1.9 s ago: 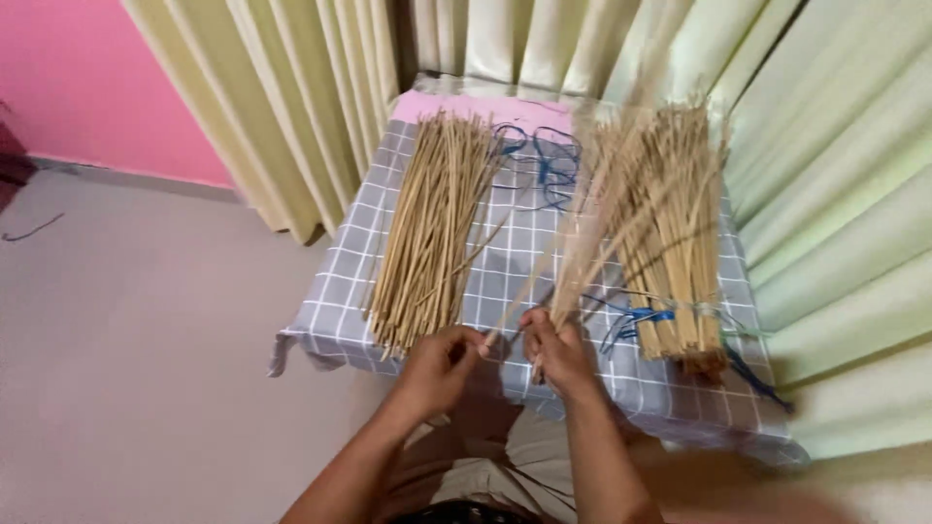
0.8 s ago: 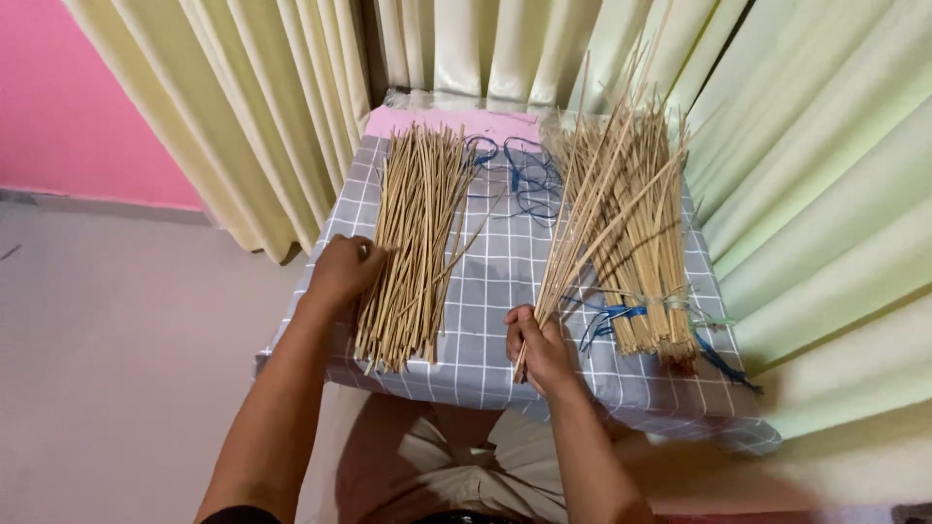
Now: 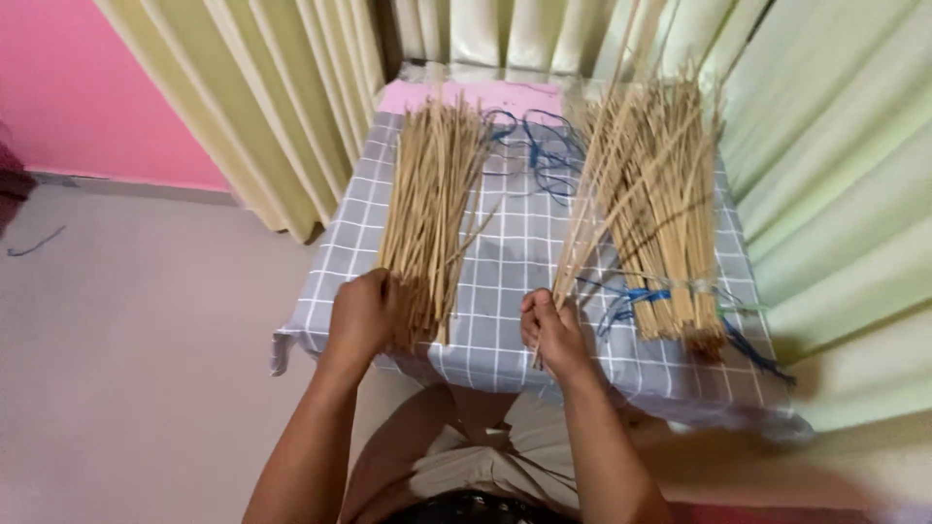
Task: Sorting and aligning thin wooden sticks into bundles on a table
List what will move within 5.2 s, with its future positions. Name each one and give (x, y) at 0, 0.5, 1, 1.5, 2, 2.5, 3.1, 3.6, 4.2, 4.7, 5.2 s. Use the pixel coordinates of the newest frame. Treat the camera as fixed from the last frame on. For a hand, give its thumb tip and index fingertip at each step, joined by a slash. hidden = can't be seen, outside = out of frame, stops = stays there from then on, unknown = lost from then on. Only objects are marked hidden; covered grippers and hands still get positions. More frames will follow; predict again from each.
loose handful of thin wooden sticks: (597, 204) (602, 231) (602, 230) (604, 239) (613, 237) (616, 231) (617, 228) (590, 233) (598, 220) (575, 214) (596, 201)
left hand: (399, 291)/(394, 299) (531, 356)/(534, 356) (438, 292)/(439, 311) (479, 326)/(466, 325) (436, 319)/(436, 307) (446, 277)/(446, 266) (469, 223)/(470, 218) (534, 349)/(532, 357) (433, 289)/(433, 289) (488, 337)/(486, 326) (457, 303)/(464, 326)
right hand: (547, 288)/(524, 308) (546, 288)/(516, 287) (542, 293)/(529, 313) (545, 290)/(528, 306) (547, 290)/(529, 305) (551, 290)/(532, 304) (551, 291)/(533, 305) (543, 290)/(513, 294) (541, 295)/(529, 303) (548, 288)/(524, 291) (558, 287)/(529, 287)

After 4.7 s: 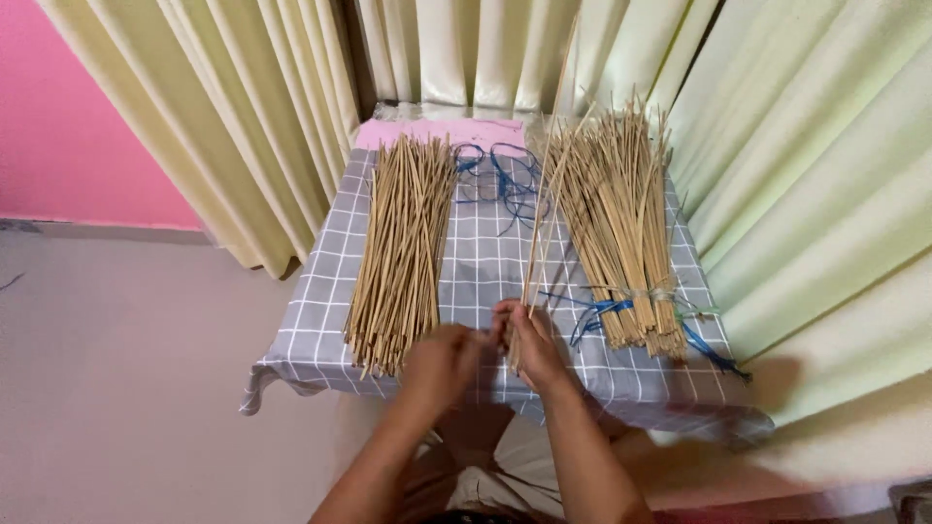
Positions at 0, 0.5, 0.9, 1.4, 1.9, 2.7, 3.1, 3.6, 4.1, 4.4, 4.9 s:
loose handful of thin wooden sticks: (540, 233) (558, 220) (547, 223) (517, 246) (565, 234) (559, 241) (565, 245) (553, 280) (607, 261) (563, 244) (472, 225)
left hand: (464, 351)/(462, 341) (433, 319)/(441, 341) (370, 308)/(364, 304) (515, 346)/(519, 336) (370, 300)/(371, 303) (449, 310)/(448, 291) (447, 250)/(441, 231) (512, 337)/(504, 300) (433, 319)/(440, 314) (306, 304)/(304, 306) (343, 301)/(332, 308)
right hand: (520, 302)/(497, 306) (528, 301)/(501, 302) (526, 301)/(517, 296) (511, 308)/(490, 300) (521, 299)/(505, 285) (514, 303)/(498, 290) (518, 301)/(500, 293) (515, 303)/(500, 283) (529, 299)/(501, 296) (516, 312)/(518, 288) (492, 300)/(500, 258)

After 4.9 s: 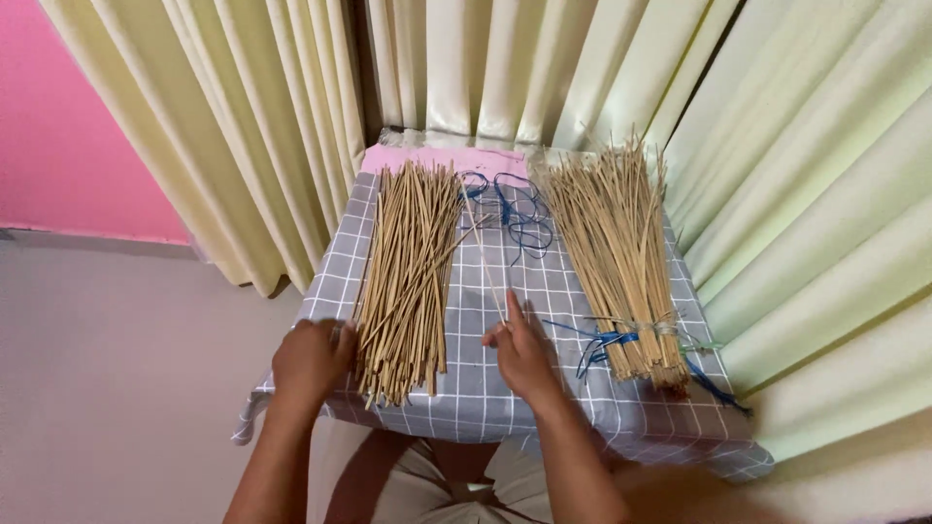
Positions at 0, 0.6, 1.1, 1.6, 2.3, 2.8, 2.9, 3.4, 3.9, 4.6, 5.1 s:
bundle of thin wooden sticks: hidden hidden (636, 250) (637, 253) (489, 201) (504, 226) (523, 218) (518, 223) (508, 220) (483, 223) (501, 221)
pale tie string: hidden hidden hidden hidden (555, 342) (518, 334) (521, 338) (518, 335) (517, 337) (511, 342) (518, 339)
left hand: (353, 328)/(340, 334) (371, 303)/(362, 300) (366, 296)/(350, 294) (364, 305)/(350, 300) (518, 348)/(516, 321) (515, 337)/(511, 314) (515, 337)/(508, 306) (513, 338)/(511, 338) (510, 338)/(509, 331) (489, 340)/(497, 319) (503, 351)/(503, 313)
right hand: (503, 330)/(511, 288) (417, 334)/(429, 311) (592, 318)/(610, 293) (643, 336)/(653, 315) (553, 329)/(543, 307) (500, 361)/(506, 324) (505, 357)/(508, 325) (513, 353)/(511, 332) (514, 359)/(509, 325) (517, 370)/(503, 332) (521, 364)/(507, 328)

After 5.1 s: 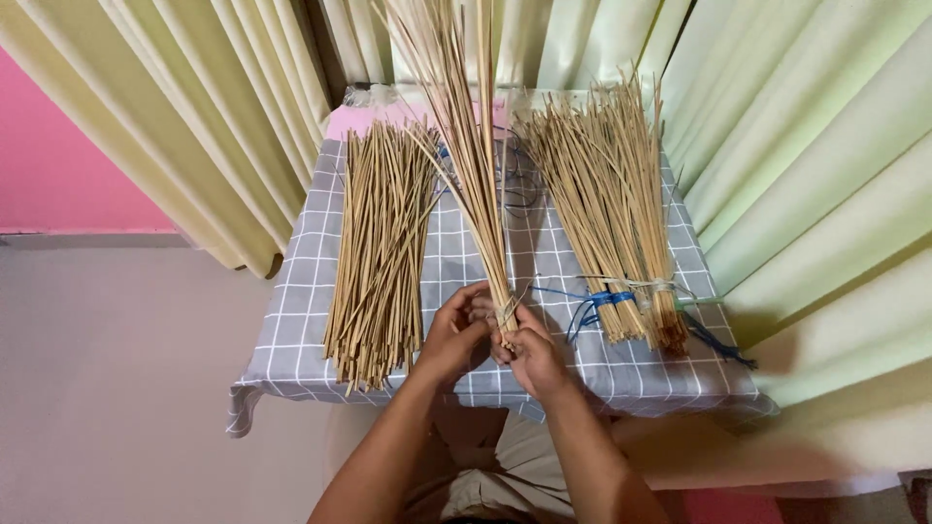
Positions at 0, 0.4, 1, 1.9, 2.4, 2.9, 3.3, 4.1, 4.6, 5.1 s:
bundle of thin wooden sticks: (476, 182) (486, 184) (428, 213) (172, 364) (225, 316) (174, 379) (162, 342) (562, 163) (536, 187) (570, 193)
pale tie string: (505, 310) (494, 313) (513, 347) (398, 362) (458, 399) hidden hidden hidden hidden hidden
left hand: (490, 324)/(488, 283) (452, 322)/(457, 295) (367, 313)/(365, 273) (252, 322)/(287, 365) (385, 335)/(422, 366) (250, 352)/(273, 394) (290, 336)/(296, 374) (526, 325)/(522, 298) (504, 342)/(507, 318) (411, 320)/(410, 310)
right hand: (508, 337)/(493, 298) (519, 334)/(502, 291) (511, 347)/(490, 326) (712, 402)/(700, 390) (503, 393)/(477, 346) (573, 231)/(575, 219) (515, 130)/(530, 89) (531, 288)/(522, 305) (515, 309)/(509, 313) (526, 301)/(523, 309)

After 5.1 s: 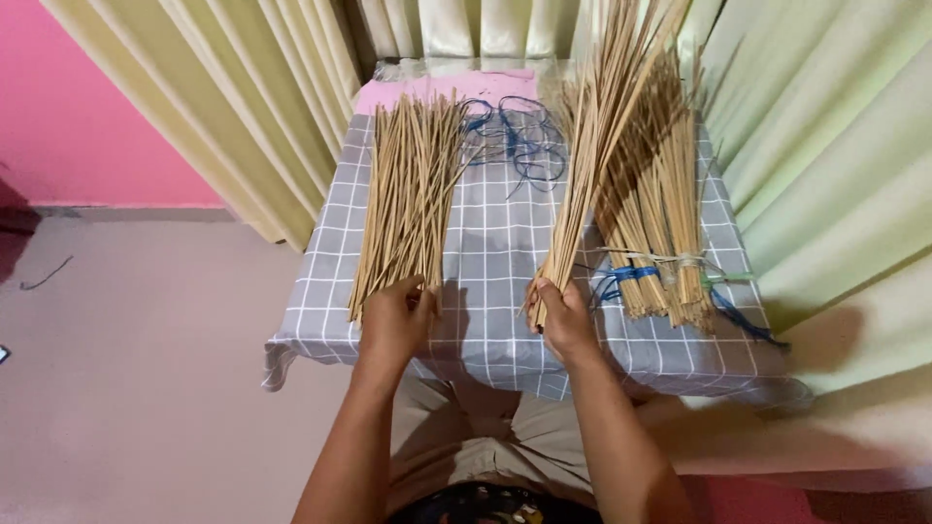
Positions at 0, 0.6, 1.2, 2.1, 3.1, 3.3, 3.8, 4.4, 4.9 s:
bundle of thin wooden sticks: (590, 167) (542, 161) (552, 168) (565, 160) (555, 176) (549, 179) (556, 183) (578, 184) (559, 184)
left hand: (426, 293)/(425, 284) (479, 312)/(486, 307) (502, 309)/(498, 301) (474, 306)/(479, 301) (500, 329)/(504, 318) (483, 324)/(493, 314) (459, 312)/(458, 310) (406, 290)/(405, 291) (494, 326)/(503, 320)
right hand: (541, 278)/(538, 286) (524, 288)/(523, 299) (526, 286)/(524, 282) (528, 283)/(527, 277) (512, 298)/(517, 293) (508, 300)/(514, 290) (515, 299)/(522, 286) (519, 292)/(525, 281) (511, 299)/(514, 284)

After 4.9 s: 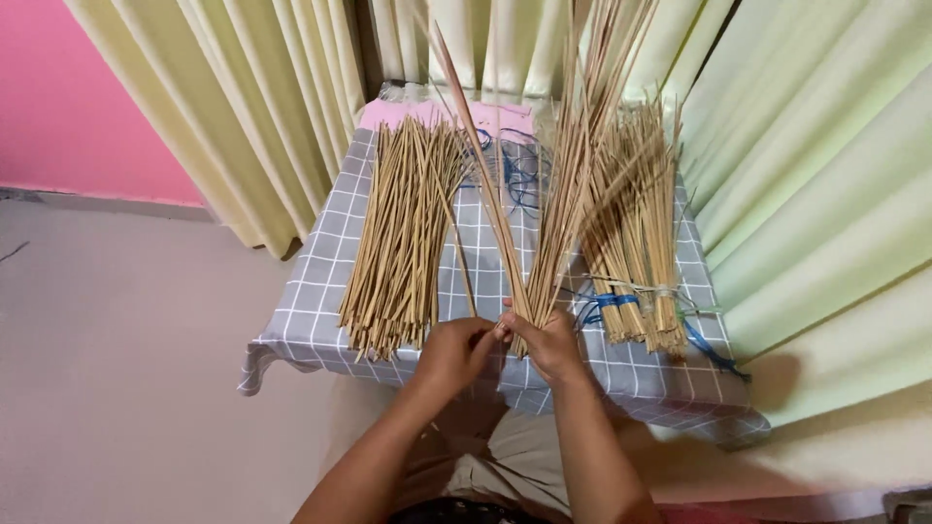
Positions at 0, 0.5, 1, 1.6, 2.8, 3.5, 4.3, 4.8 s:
bundle of thin wooden sticks: (556, 211) (560, 215) (537, 216) (582, 205) (571, 219) (557, 216) (556, 214) (589, 213)
left hand: (489, 338)/(498, 333) (383, 301)/(381, 309) (471, 325)/(474, 322) (390, 309)/(387, 311) (476, 338)/(482, 337) (492, 345)/(492, 332) (472, 358)/(477, 340) (400, 305)/(397, 311)
right hand: (505, 315)/(507, 301) (510, 310)/(512, 301) (499, 316)/(501, 305) (531, 296)/(534, 291) (514, 316)/(510, 306) (508, 321)/(500, 305) (505, 321)/(500, 311) (518, 308)/(517, 303)

